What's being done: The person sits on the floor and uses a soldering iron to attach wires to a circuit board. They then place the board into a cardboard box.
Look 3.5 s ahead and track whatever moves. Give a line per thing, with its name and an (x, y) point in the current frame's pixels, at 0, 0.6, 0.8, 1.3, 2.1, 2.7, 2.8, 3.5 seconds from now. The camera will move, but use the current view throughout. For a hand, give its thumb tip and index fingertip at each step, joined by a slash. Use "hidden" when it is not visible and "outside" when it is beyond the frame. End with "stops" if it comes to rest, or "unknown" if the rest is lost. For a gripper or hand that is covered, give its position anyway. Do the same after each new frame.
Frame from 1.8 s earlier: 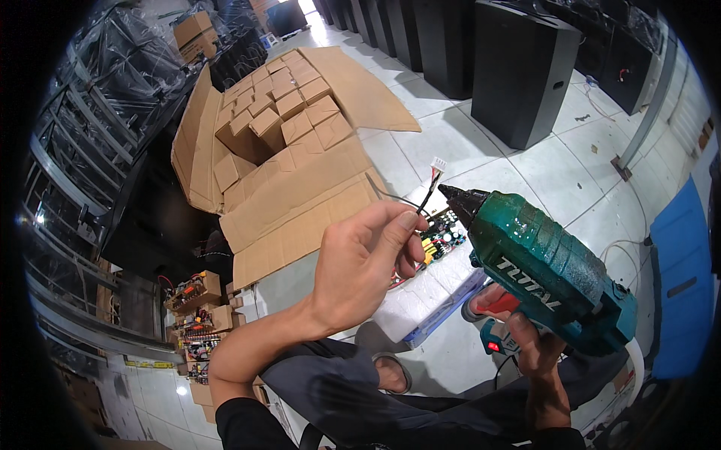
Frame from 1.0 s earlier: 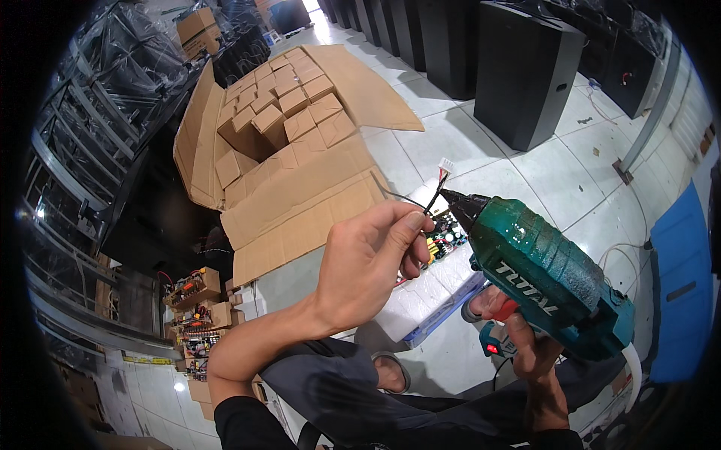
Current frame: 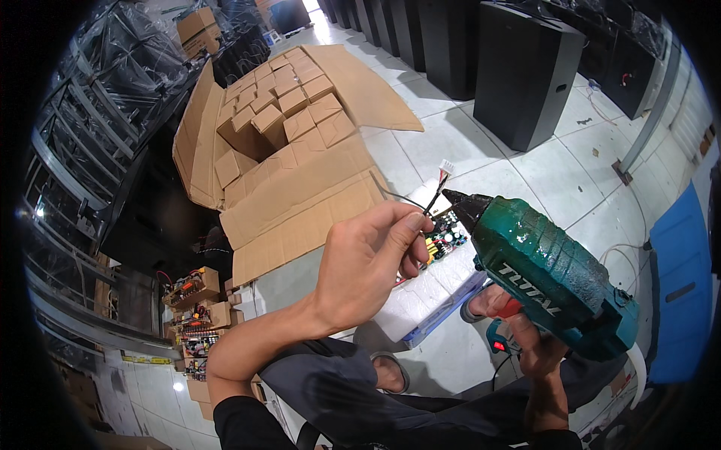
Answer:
teal hot glue gun: (544, 276) (535, 272) (536, 266) (677, 264) (617, 347) (613, 354) (613, 354) hidden
black cable with white connector: (428, 207) (425, 206) (424, 206) (359, 170) (334, 165) (316, 160) (317, 161) (384, 170)
right hand: (508, 317)/(501, 297) (505, 315)/(499, 292) (505, 310)/(501, 287) (673, 283)/(650, 270) (618, 348)/(609, 354) (608, 357)/(604, 371) (608, 358)/(606, 372) (585, 237)/(584, 230)

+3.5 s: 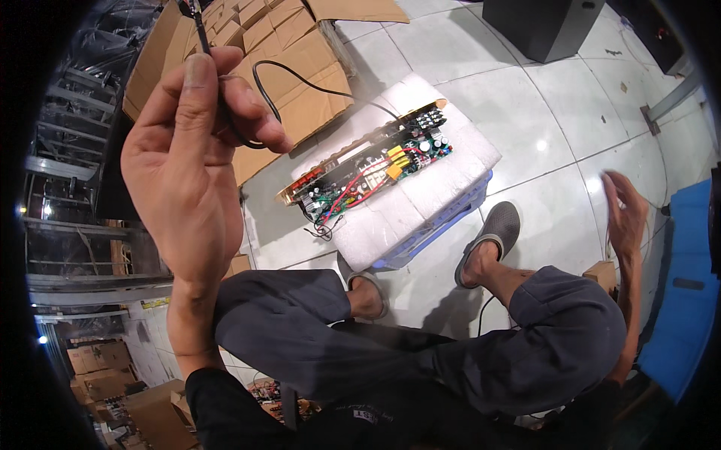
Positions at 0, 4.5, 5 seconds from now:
black cable with white connector: (261, 65) hidden (215, 117)
right hand: (607, 181)/(606, 172) (446, 127)/(435, 116) (454, 127)/(454, 120)

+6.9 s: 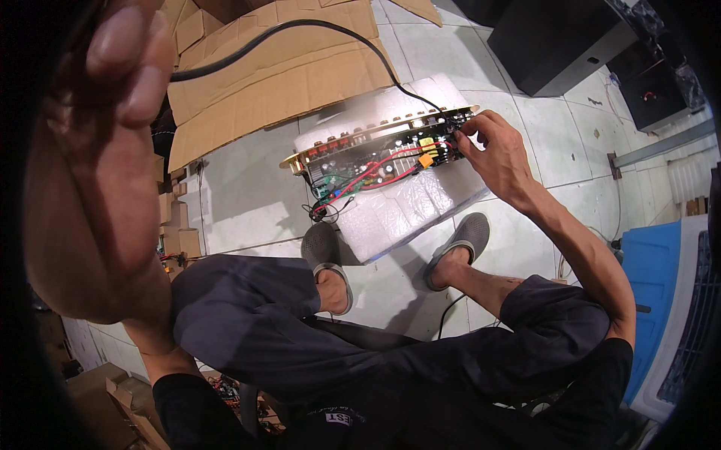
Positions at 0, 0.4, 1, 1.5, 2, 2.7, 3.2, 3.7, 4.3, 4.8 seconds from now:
black cable with white connector: (287, 24) (288, 24) (304, 28) (298, 18) (298, 17) (295, 20) (293, 20) (295, 21) (291, 21) (289, 23)

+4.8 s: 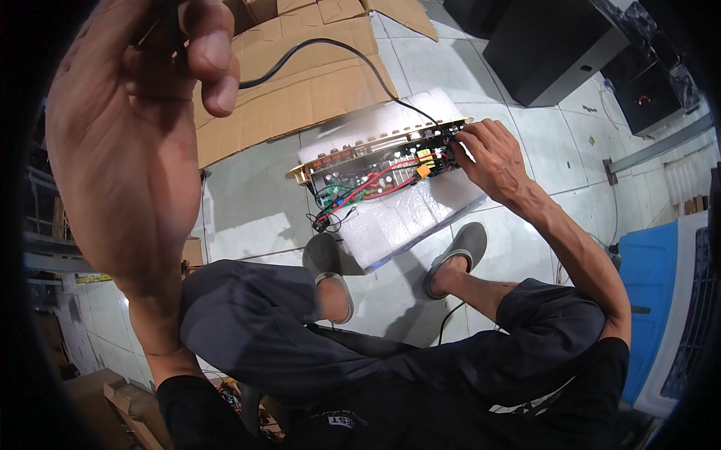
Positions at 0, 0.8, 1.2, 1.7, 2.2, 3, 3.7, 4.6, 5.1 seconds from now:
black cable with white connector: (302, 44) (301, 44) (299, 45) (298, 46) (297, 47) (297, 48) (295, 49) (294, 46) (288, 56)
left hand: (118, 21)/outside (122, 26)/outside (123, 25)/outside (118, 37)/outside stops

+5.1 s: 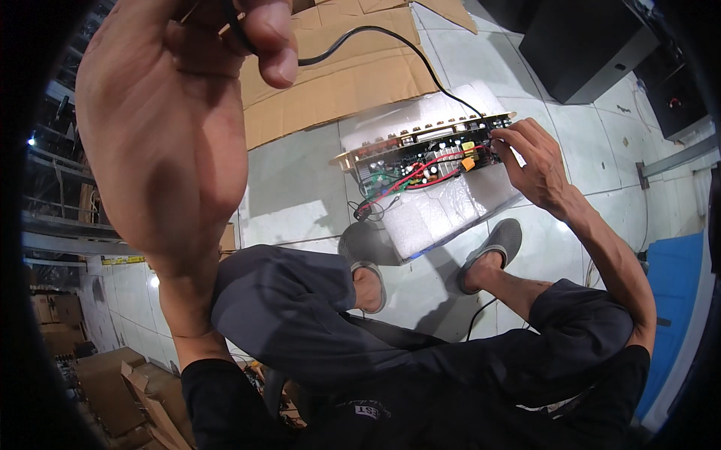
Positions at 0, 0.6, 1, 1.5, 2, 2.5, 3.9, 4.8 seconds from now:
black cable with white connector: (344, 38) (353, 18) (408, 10) (477, 85) (488, 95) stops
left hand: outside outside outside (457, 97)/(461, 104) (463, 118)/(464, 117) (469, 116)/(465, 112) (463, 120)/(456, 115) (463, 118)/(458, 111)
right hand: (499, 146)/(497, 136) (508, 132)/(509, 127) (521, 95)/(523, 83) (562, 61)/(542, 40) (563, 70)/(541, 52) (555, 73)/(534, 63) (550, 81)/(532, 70) (549, 80)/(533, 71)

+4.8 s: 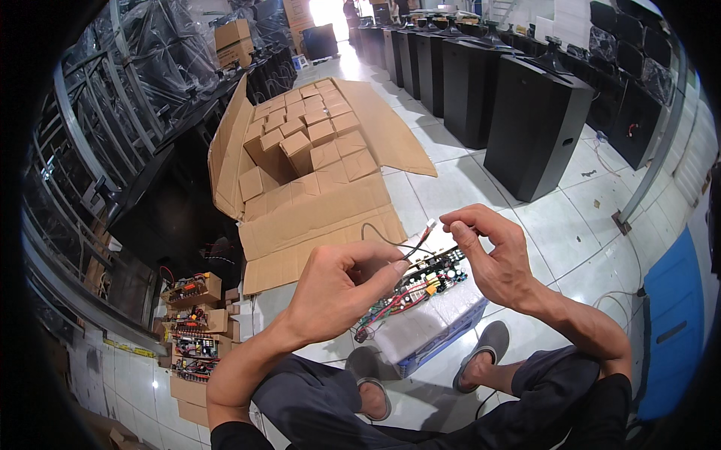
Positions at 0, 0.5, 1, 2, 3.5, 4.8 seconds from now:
right hand: (453, 228)/(447, 223) (455, 227)/(445, 224) (453, 228)/(445, 224) (453, 228)/(445, 224) (456, 229)/(448, 220) (450, 227)/(444, 245)

